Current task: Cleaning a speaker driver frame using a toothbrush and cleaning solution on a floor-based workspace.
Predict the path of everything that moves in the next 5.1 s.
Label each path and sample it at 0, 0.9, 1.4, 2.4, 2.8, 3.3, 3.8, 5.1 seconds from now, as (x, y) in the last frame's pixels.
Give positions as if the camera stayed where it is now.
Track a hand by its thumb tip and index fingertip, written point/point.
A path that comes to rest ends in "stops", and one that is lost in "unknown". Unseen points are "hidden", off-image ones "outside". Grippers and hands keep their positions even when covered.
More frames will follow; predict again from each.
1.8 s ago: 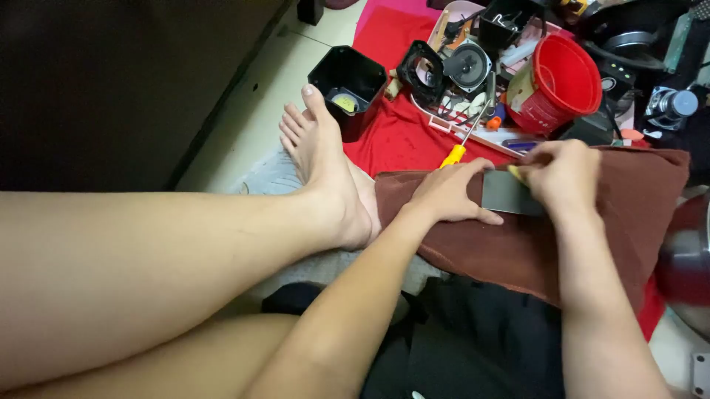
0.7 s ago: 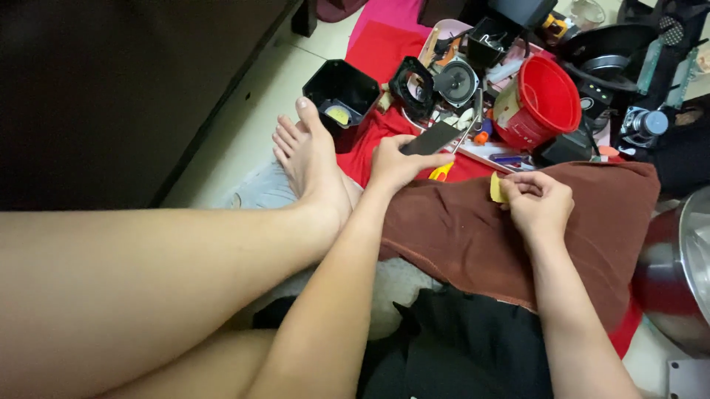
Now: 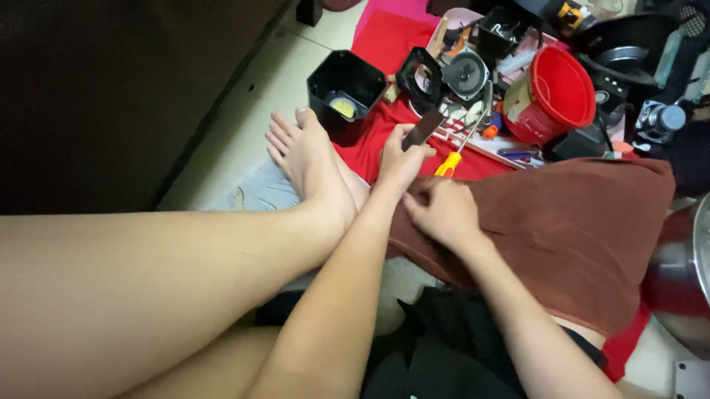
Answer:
dark gray square plate: (423, 129) (421, 134) (434, 145) (470, 175) (494, 158) (451, 162) hidden hidden
brown towel: (544, 235) (563, 237) (591, 236) (609, 240) (607, 241) (593, 240) (579, 233) (581, 239)
left hand: (432, 148)/(420, 134) (420, 119)/(427, 138) (454, 151)/(463, 161) (466, 155)/(457, 170) (490, 128)/(476, 153) (446, 125)/(437, 144) (427, 136)/(420, 157) (419, 140)/(437, 157)
right hand: (407, 200)/(413, 198) (472, 162)/(466, 164) (458, 160)/(489, 127) (468, 169)/(479, 172) (474, 151)/(481, 161) (487, 142)/(492, 153) (430, 184)/(443, 168) (424, 180)/(437, 160)

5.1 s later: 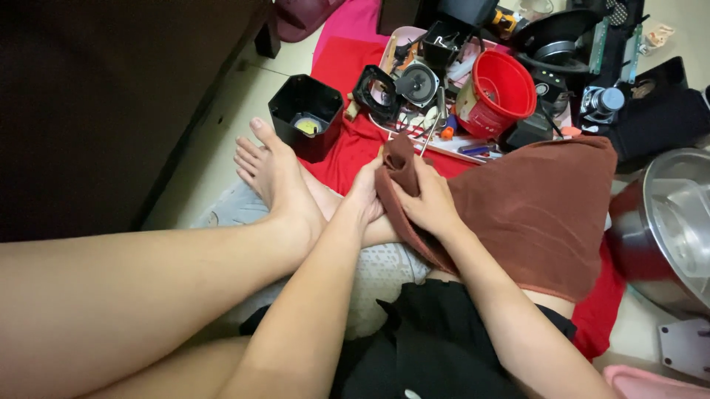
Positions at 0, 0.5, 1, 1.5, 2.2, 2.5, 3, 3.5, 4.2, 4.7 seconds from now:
dark gray square plate: hidden (403, 182) (410, 173) (406, 185) (406, 186) (427, 164) (399, 162) (402, 185) (398, 174) (387, 191)
brown towel: (513, 216) (524, 215) (525, 215) (524, 218) (524, 217) (527, 214) (521, 216) (515, 215) (525, 211) (513, 214)
left hand: (381, 149)/(401, 163) (385, 142)/(414, 163) (408, 157)/(410, 162) (414, 164)/(415, 171) (412, 158)/(415, 168) (421, 164)/(423, 168) (380, 145)/(389, 147) (410, 153)/(409, 163) (383, 143)/(390, 159) (383, 151)/(385, 172)
right hand: (384, 184)/(395, 165) (427, 154)/(434, 157) (432, 154)/(445, 157) (423, 165)/(433, 160) (433, 154)/(436, 157) (456, 144)/(460, 146) (426, 149)/(449, 154) (421, 158)/(429, 147) (446, 137)/(447, 148) (400, 181)/(411, 163)

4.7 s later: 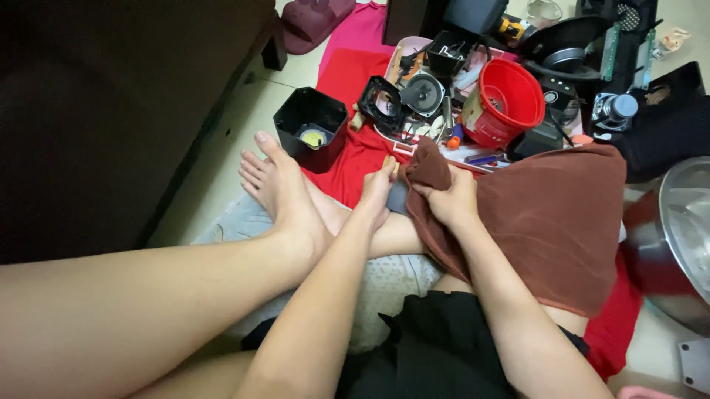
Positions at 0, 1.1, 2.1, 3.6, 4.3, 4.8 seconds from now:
dark gray square plate: (397, 197) (389, 174) (406, 176) (444, 199) (464, 174) (425, 167)
brown towel: (527, 222) (512, 224) (548, 230) (528, 247) stops
black speaker housing: (311, 127) (311, 127) (311, 127) (311, 127) (337, 118) (357, 161)
left hand: (392, 157)/(395, 178) (382, 147)/(398, 155) (425, 123)/(450, 160) (384, 150)/(382, 150) (345, 165)/(310, 96) (352, 194)/(334, 131)
right hand: (411, 187)/(421, 169) (433, 215)/(458, 159) (569, 191)/(576, 229) (450, 188)/(449, 199) (474, 171)/(468, 175) (429, 180)/(434, 168)

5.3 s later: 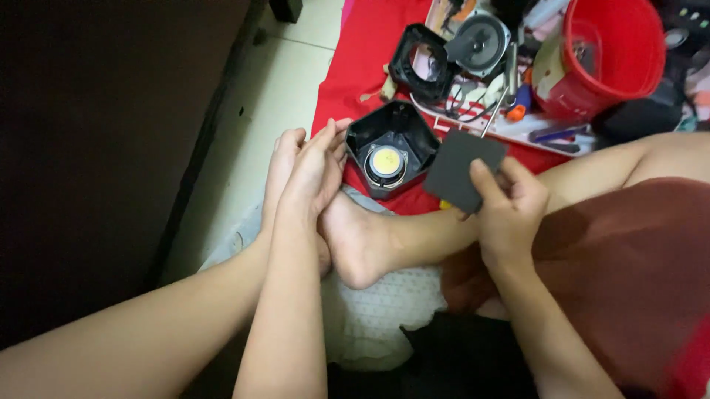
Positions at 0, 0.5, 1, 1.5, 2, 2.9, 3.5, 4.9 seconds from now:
dark gray square plate: (464, 171) (489, 157) (504, 157) (482, 156) (444, 145) (431, 150) hidden hidden
black speaker housing: (392, 149) (386, 159) (419, 178) (405, 159) (401, 158) (396, 157) (391, 159) (296, 101)
left hand: (327, 118)/(330, 116) (356, 171)/(353, 137) (371, 178)/(348, 123) (389, 156)/(376, 124) (378, 155)/(372, 126) (377, 153)/(371, 123) (375, 157)/(368, 127) (302, 137)/(308, 139)
right hand: (470, 164)/(468, 166) (518, 156)/(505, 151) (533, 156)/(525, 152) (496, 141)/(492, 143) (455, 132)/(457, 140) (419, 148)/(438, 148) (431, 152)/(445, 160) (432, 166)/(437, 169)

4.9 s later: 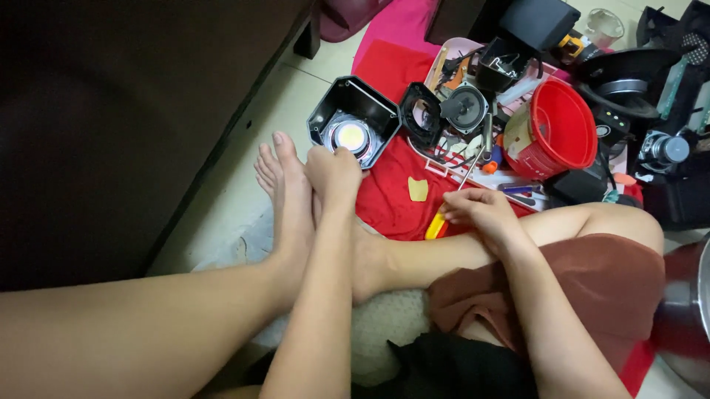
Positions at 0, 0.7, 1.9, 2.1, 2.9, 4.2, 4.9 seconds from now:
brown towel: (566, 294) (566, 294) (566, 294) (566, 294) (547, 291) (533, 269) (534, 279)
black octagonal speaker frame: (422, 114) (423, 110) (535, 149) (550, 161) (530, 194) (561, 265) (555, 273)
left hand: (343, 155)/(342, 158) (349, 157)/(348, 161) (465, 260)/(453, 259) (458, 258)/(441, 244) (467, 237)/(458, 235) (489, 179)/(482, 150) (552, 198)/(520, 176)
right hand: (443, 196)/(444, 201) (403, 144)/(416, 104) (508, 171)/(533, 163) (509, 186)/(542, 174) (504, 225)/(511, 203) (545, 312)/(551, 282) (611, 231)/(618, 229)

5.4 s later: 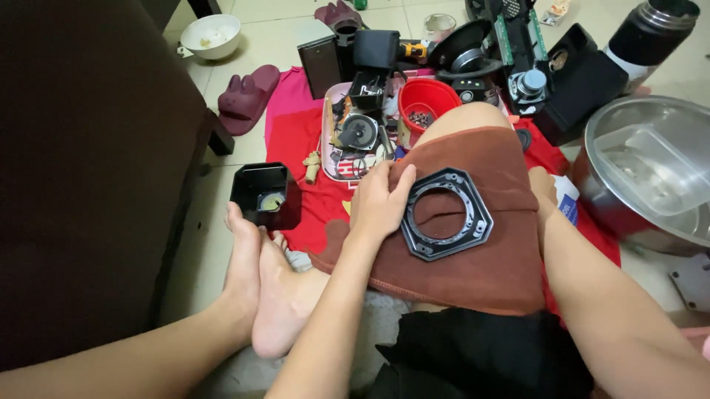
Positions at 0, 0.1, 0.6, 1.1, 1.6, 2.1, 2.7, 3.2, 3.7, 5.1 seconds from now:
brown towel: (449, 227) (449, 227) (449, 227) (449, 227) (449, 227) (449, 227) (449, 227) (449, 227) (445, 244) (454, 248)
black octagonal speaker frame: (445, 214) (445, 214) (445, 214) (445, 214) (445, 214) (445, 214) (445, 214) (445, 214) (445, 214) (434, 203)
white and teal toothbrush: hidden (526, 135) (671, 105) (655, 183) (652, 181) (649, 179) (594, 106) (450, 170) (468, 150) (447, 161)
left hand: (413, 167)/(398, 171) (411, 170)/(397, 171) (400, 203)/(396, 207) (395, 209)/(391, 217) (393, 210)/(391, 214) (436, 260)/(401, 197) (432, 258)/(393, 205) (399, 248)/(372, 221) (355, 229)/(353, 239) (390, 195)/(400, 191)
right hand: (524, 178)/(528, 177) (532, 175)/(528, 175) (654, 138)/(662, 131) (663, 191)/(673, 205) (646, 210)/(655, 218) (668, 187)/(680, 198) (618, 111)/(614, 116) (485, 156)/(473, 158) (483, 110)/(478, 120) (459, 125)/(460, 133)

